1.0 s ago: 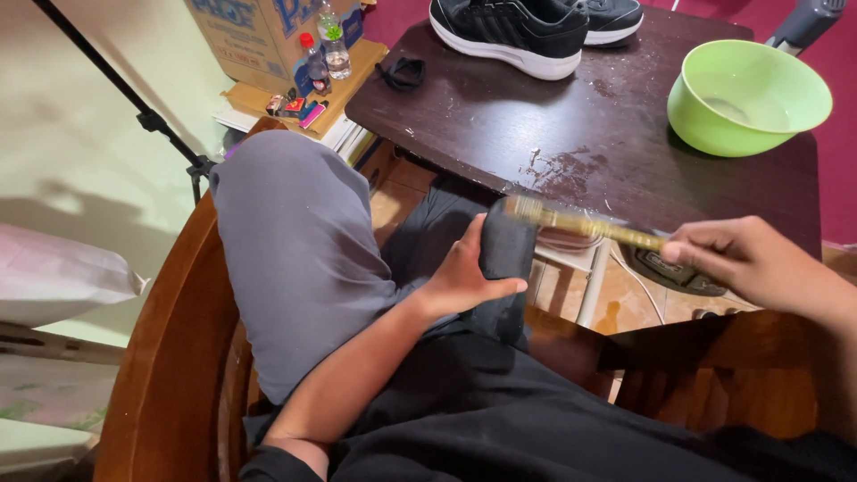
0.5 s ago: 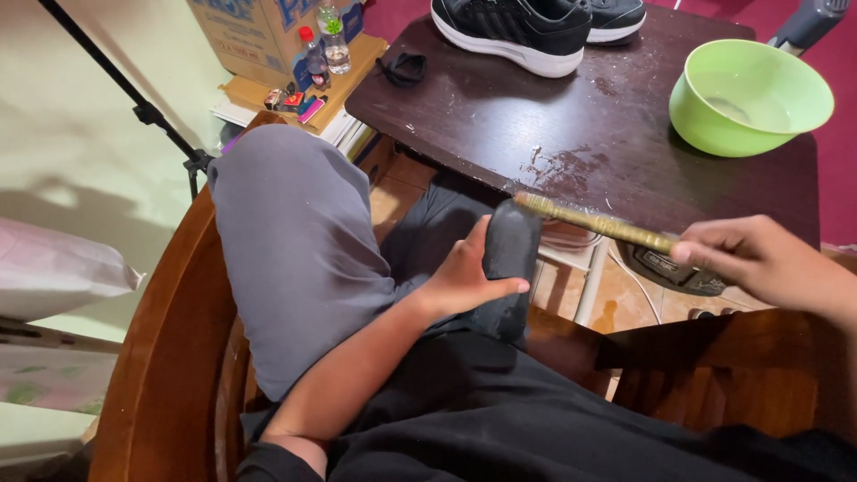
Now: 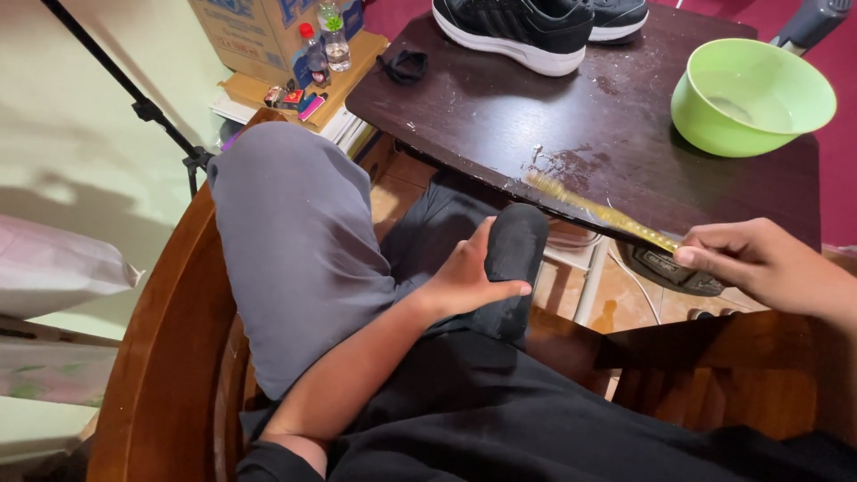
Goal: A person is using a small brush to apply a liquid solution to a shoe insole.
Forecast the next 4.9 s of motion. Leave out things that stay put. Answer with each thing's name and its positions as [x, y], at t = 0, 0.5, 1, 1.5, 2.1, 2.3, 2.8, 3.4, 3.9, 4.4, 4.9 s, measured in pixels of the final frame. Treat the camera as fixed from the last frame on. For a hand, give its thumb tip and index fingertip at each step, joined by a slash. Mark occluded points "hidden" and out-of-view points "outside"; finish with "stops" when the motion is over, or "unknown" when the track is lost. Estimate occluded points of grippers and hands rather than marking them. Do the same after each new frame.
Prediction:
yellow toothbrush: [616, 218] [604, 232] [613, 228] [601, 261] [603, 238] [598, 263] [600, 245] [595, 286] [595, 284] [593, 284] [591, 278]
left hand: [527, 290]/[490, 218] [526, 288]/[488, 216] [527, 289]/[497, 217] [524, 286]/[485, 214] [527, 290]/[490, 218] [529, 292]/[500, 219] [527, 292]/[491, 219] [528, 294]/[497, 217] [529, 295]/[505, 220] [530, 297]/[513, 225] [530, 294]/[502, 219]
right hand: [678, 258]/[712, 283] [671, 259]/[686, 283] [677, 269]/[712, 292] [669, 286]/[679, 304] [671, 259]/[695, 279] [669, 276]/[661, 289] [667, 262]/[674, 283] [651, 302]/[685, 319] [656, 301]/[688, 316] [654, 298]/[680, 316] [656, 289]/[689, 313]

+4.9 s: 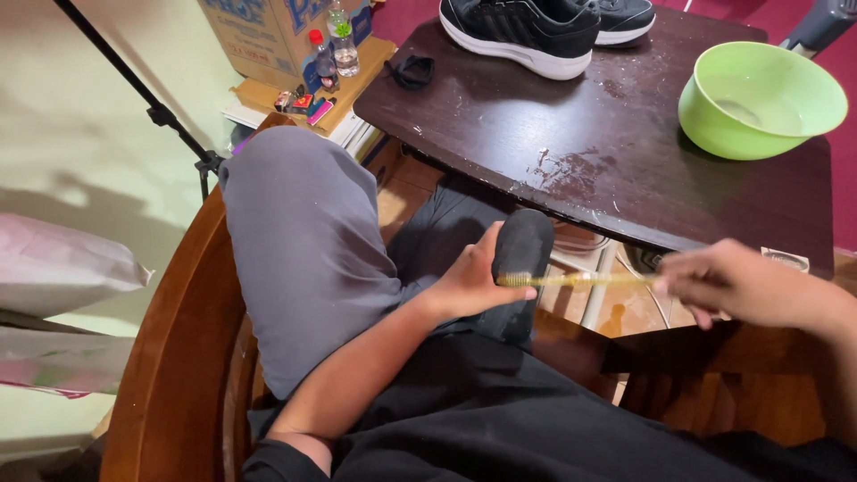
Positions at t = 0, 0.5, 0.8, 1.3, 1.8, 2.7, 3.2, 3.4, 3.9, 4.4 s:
black shoe insole: [517, 273] [517, 280] [514, 278] [513, 274] [513, 275] [510, 274] [498, 275] [496, 273] [496, 273] [494, 225]
yellow toothbrush: [595, 280] [608, 242] [606, 241] [607, 240] [603, 264] [603, 266] [602, 280] [600, 265] [598, 290] [631, 186]
left hand: [533, 296]/[506, 221] [535, 300]/[511, 228] [531, 296]/[498, 223] [531, 293]/[493, 221] [529, 291]/[494, 219] [529, 293]/[520, 232] [513, 289]/[516, 223] [511, 284]/[512, 218] [511, 291]/[508, 214] [465, 174]/[467, 160]
right hand: [660, 292]/[693, 315] [667, 280]/[708, 300] [669, 273]/[682, 295] [674, 280]/[663, 292] [669, 293]/[684, 312] [662, 284]/[699, 297] [672, 302]/[706, 317] [674, 295]/[677, 308] [669, 310]/[677, 321] [678, 225]/[694, 251]

